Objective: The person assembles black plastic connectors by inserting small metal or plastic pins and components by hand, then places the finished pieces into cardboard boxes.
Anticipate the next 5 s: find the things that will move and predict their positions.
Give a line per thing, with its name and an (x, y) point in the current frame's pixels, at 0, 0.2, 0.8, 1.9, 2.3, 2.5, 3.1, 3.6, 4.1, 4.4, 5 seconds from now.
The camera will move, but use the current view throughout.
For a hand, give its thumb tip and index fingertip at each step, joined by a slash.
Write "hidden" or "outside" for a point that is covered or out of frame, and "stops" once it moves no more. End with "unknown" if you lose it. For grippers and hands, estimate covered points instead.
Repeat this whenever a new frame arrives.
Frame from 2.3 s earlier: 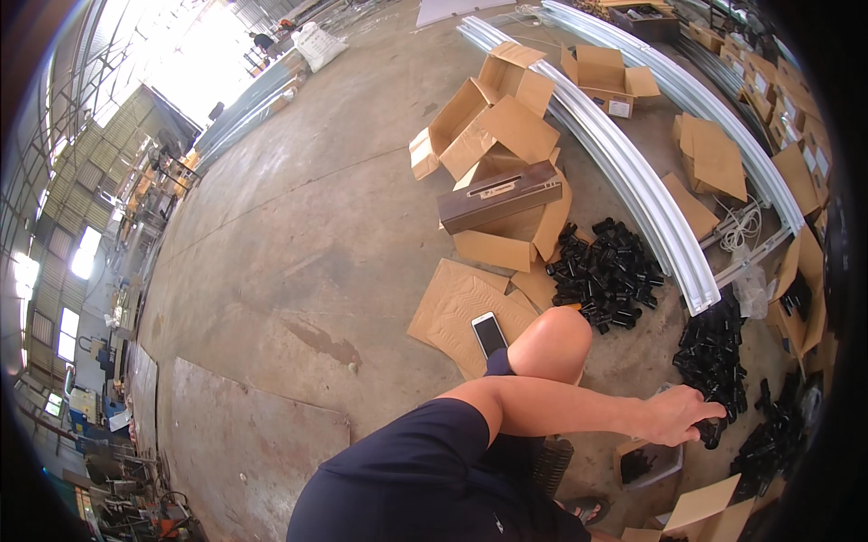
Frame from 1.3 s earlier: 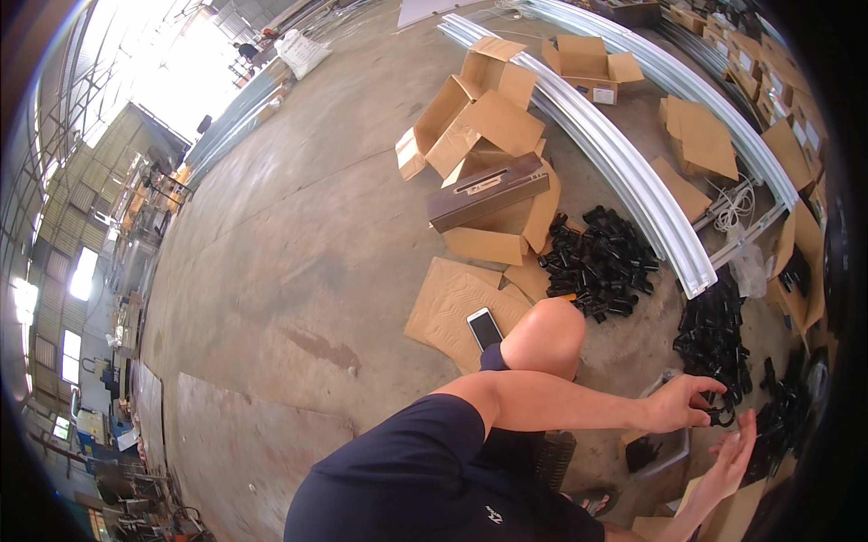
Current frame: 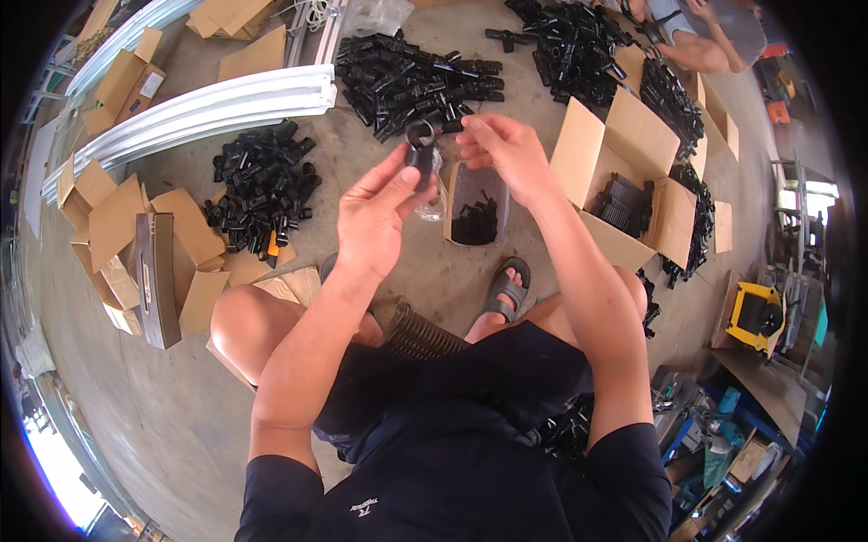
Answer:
black pipe clamp connector: (420, 153) (402, 140) hidden (423, 153) (425, 152) (424, 151) (422, 152) (426, 151) stops
left hand: (408, 175)/(408, 149) (391, 161)/(393, 137) unknown
right hand: (467, 125)/(459, 126) (446, 174)/(451, 171) (417, 204)/(418, 201) (452, 165)/(443, 150) (453, 162)/(443, 151) (449, 161)/(443, 149) (437, 163)/(447, 152) (435, 164)/(456, 163) (439, 162)/(456, 163) (441, 161)/(458, 163) (448, 161)/(460, 161)

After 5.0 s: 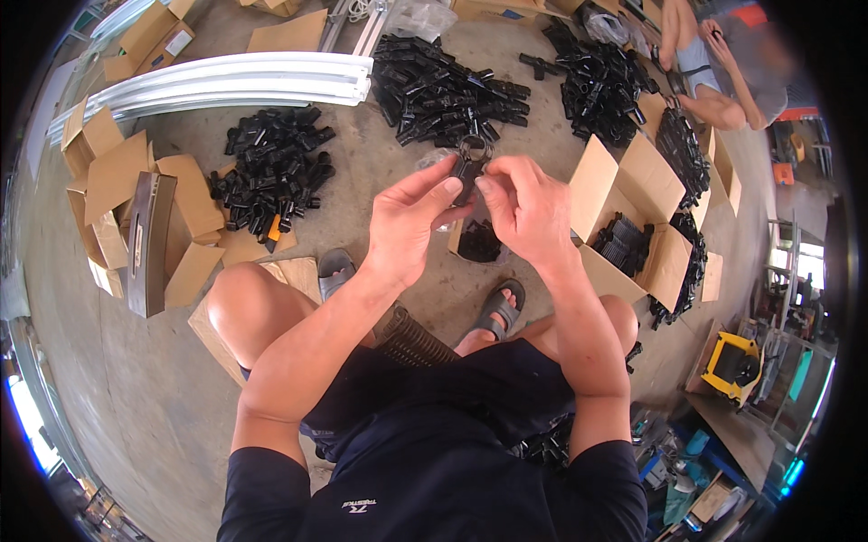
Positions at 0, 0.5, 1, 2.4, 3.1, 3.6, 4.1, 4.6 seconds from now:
black pipe clamp connector: hidden hidden hidden hidden hidden (590, 238) (594, 231) (602, 220)
left hand: (452, 183)/(457, 162) (450, 183)/(454, 162) (336, 149)/(308, 149) (479, 228)/(480, 224) (482, 238)/(481, 231) (491, 240)/(492, 232) (493, 257)/(493, 247) (528, 258)/(539, 212)
right hand: (485, 178)/(497, 180) (483, 176)/(495, 181) (520, 162)/(535, 173) (588, 239)/(589, 240) (589, 228)/(593, 214) (592, 237)/(599, 233) (592, 230)/(594, 229) (602, 205)/(595, 182)

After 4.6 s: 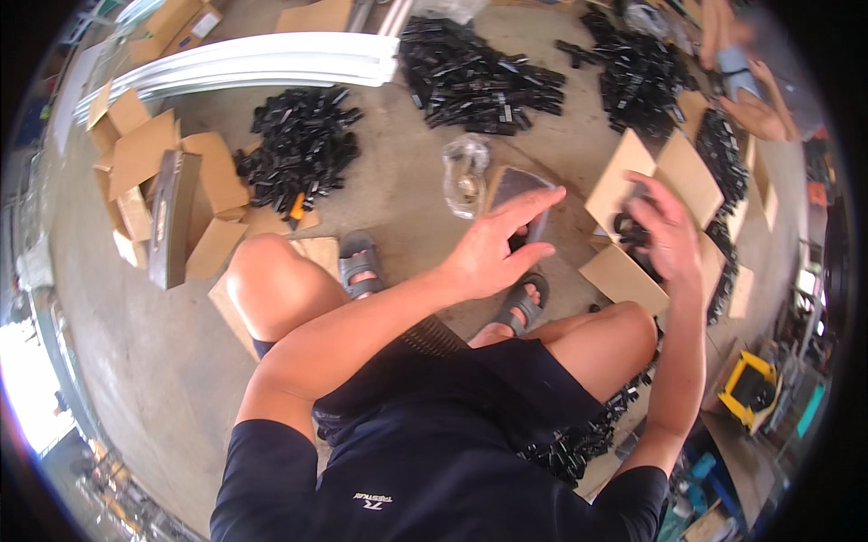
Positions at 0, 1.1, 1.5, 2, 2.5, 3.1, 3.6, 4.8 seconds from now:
black pipe clamp connector: (632, 221) (470, 182) (454, 166) (449, 172) (464, 174) (475, 165) (478, 173) (507, 189)
left hand: (548, 255)/(563, 207) (450, 156)/(479, 154) (430, 145)/(450, 129) (444, 159)/(451, 144) (454, 168)/(458, 149) (471, 189)/(480, 160) (479, 205)/(487, 168) (485, 218)/(491, 176)
right hand: (633, 205)/(628, 179) (542, 165)/(543, 159) (484, 198)/(491, 178) (462, 203)/(473, 188) (477, 210)/(485, 166) (483, 203)/(502, 158) (482, 211)/(504, 160) (510, 207)/(519, 162)

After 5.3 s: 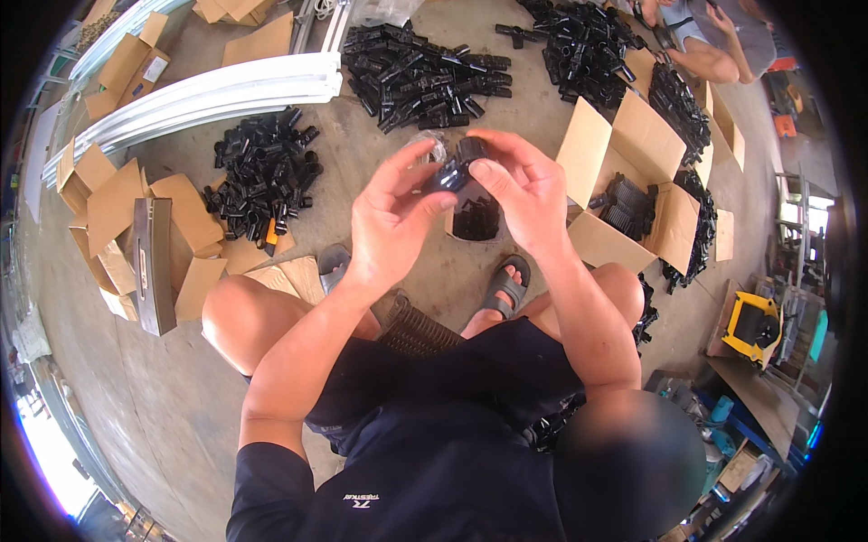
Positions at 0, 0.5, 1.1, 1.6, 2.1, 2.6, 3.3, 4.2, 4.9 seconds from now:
black pipe clamp connector: (454, 168) (435, 157) (441, 169) (443, 177) (438, 178) (371, 119) (376, 129) (426, 145) (436, 146)
left hand: (448, 198)/(428, 142) (426, 184)/(392, 113) (422, 193)/(420, 131) (425, 200)/(436, 139) (424, 199)/(432, 137) (363, 144)/(359, 117) (360, 148)/(369, 132) (411, 164)/(414, 145) (419, 162)/(423, 143)
right hand: (479, 164)/(474, 136) (472, 186)/(480, 187) (482, 171)/(481, 173) (463, 182)/(459, 171) (452, 182)/(445, 163) (435, 173)/(441, 173) (423, 184)/(424, 178) (451, 158)/(447, 143) (460, 157)/(458, 147)

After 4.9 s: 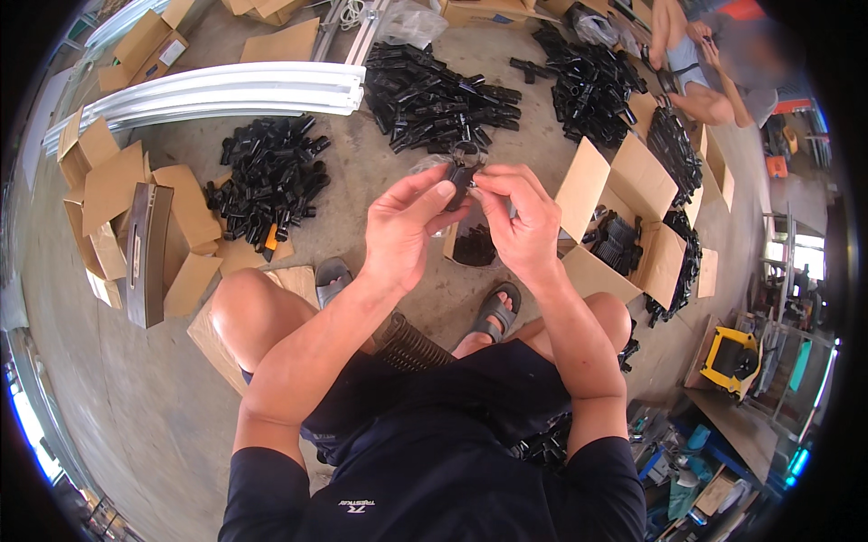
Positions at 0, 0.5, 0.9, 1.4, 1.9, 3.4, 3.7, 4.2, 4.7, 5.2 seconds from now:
black pipe clamp connector: (460, 175) (462, 175) (466, 179) (461, 179) (458, 184) (466, 171) (472, 177) (472, 176) (472, 178) (324, 166)
left hand: (443, 189)/(447, 171) (448, 190)/(450, 171) (449, 194)/(452, 174) (445, 193)/(449, 175) (446, 193)/(448, 177) (437, 187)/(458, 167) (443, 195)/(455, 174) (449, 200)/(455, 175) (451, 200)/(456, 175) (335, 173)/(324, 167)
right hand: (482, 188)/(483, 179) (479, 189)/(484, 179) (479, 188)/(486, 188) (477, 186)/(489, 194) (474, 188)/(487, 188) (505, 183)/(513, 184) (479, 195)/(490, 189) (478, 194)/(493, 189) (489, 189)/(499, 199) (488, 193)/(502, 200)

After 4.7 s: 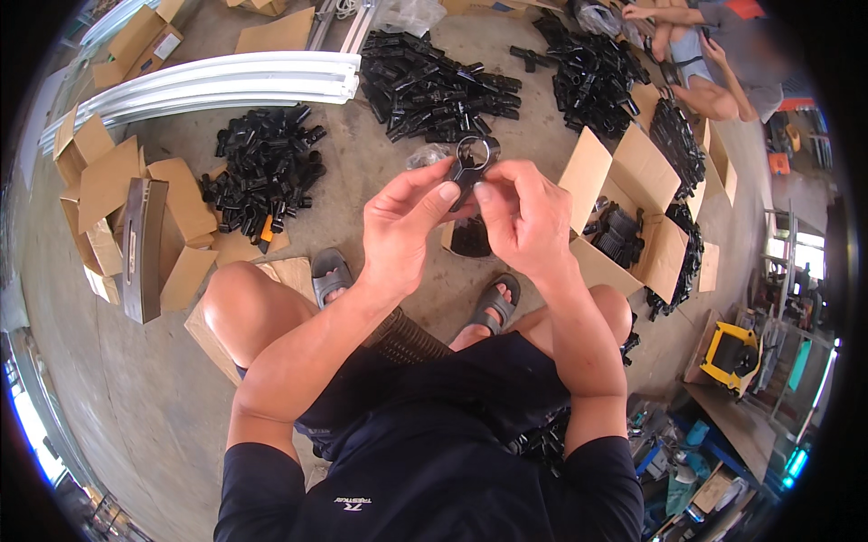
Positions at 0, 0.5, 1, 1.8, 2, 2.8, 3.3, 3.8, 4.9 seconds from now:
black pipe clamp connector: (469, 167) (319, 155) hidden hidden hidden hidden hidden hidden hidden
small black bolt: hidden hidden hidden hidden hidden (474, 212) (501, 247) (494, 242) (487, 238)
left hand: (447, 190)/(453, 163) (329, 162)/(319, 156) (409, 170)/(412, 154) (379, 161)/(398, 152) (381, 161)/(400, 153) (430, 212)/(431, 192) (474, 266)/(471, 253) (474, 247)/(476, 225) (468, 247)/(479, 233)
right hand: (487, 179)/(498, 189) (486, 183)/(501, 190) (476, 214)/(483, 214) (444, 183)/(445, 185) (446, 188)/(447, 191) (476, 212)/(464, 192) (520, 247)/(491, 235) (516, 237)/(483, 231) (506, 234)/(487, 232)

